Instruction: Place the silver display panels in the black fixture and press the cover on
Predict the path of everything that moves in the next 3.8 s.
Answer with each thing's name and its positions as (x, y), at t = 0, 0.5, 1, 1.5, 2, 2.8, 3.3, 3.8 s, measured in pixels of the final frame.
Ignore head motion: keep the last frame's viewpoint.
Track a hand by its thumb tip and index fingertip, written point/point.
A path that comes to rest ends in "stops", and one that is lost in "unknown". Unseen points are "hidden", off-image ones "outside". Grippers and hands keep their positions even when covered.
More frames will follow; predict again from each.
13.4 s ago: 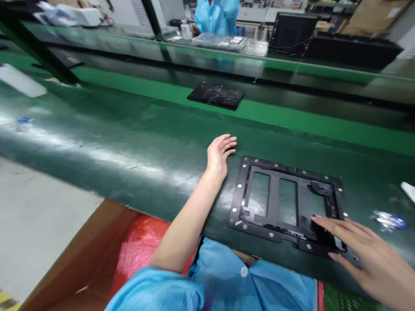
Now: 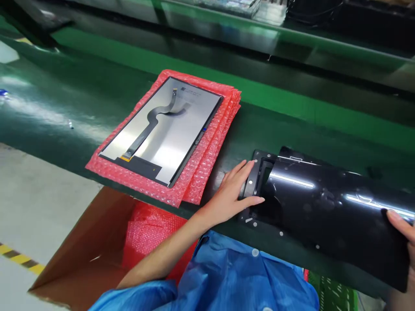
display panel with silver back and black glass front: (337, 214) (321, 214) (322, 215) (322, 210) (306, 203) (299, 196) (320, 201) (345, 204)
black fixture with metal studs: (285, 206) (285, 206) (285, 206) (285, 206) (285, 206) (285, 206) (285, 206) (298, 202)
left hand: (264, 200)/(258, 163) (265, 209)/(261, 166) (262, 208)/(268, 180) (262, 204)/(270, 187) (258, 195)/(268, 186) (348, 255)/(342, 230) (324, 179)/(321, 165) (291, 143)/(276, 151)
right hand: (381, 208)/(378, 200) (358, 207)/(362, 202) (361, 205)/(367, 200) (354, 197)/(359, 190) (344, 195)/(366, 215) (331, 181)/(356, 188) (353, 170)/(355, 181) unknown

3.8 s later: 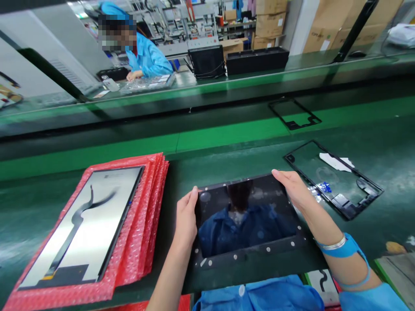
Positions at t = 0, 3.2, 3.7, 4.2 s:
display panel with silver back and black glass front: (246, 216) (143, 154) stops
display panel with silver back and black glass front: (86, 223) (103, 224) (109, 221) hidden
black fixture with metal studs: (248, 220) (264, 215) stops
left hand: (198, 187)/(202, 192) (76, 240)/(72, 231) (65, 233)/(62, 229) unknown

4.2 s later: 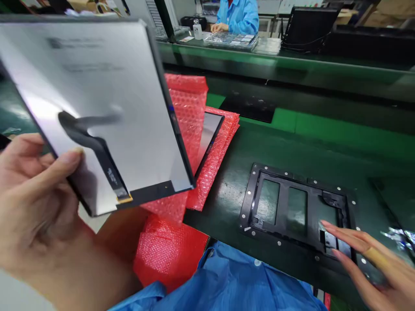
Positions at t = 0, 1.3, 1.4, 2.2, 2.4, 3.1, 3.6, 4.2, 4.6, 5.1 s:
display panel with silver back and black glass front: hidden (261, 167) (263, 173) (382, 191) (338, 224) (327, 225) (327, 226) (313, 217) (295, 209) (290, 207)
right hand: (340, 251)/(329, 238) (414, 225)/(407, 240) (414, 227)/(407, 241) outside (383, 224)/(387, 224) (360, 216)/(385, 228) (352, 211)/(380, 227) (346, 205)/(364, 224) (345, 190)/(368, 210) (334, 189)/(358, 203)

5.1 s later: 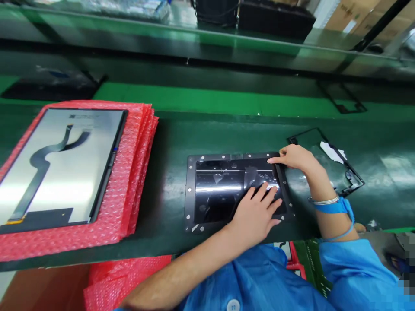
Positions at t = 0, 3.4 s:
left hand: (280, 221)/(279, 200) (166, 159)/(161, 140)

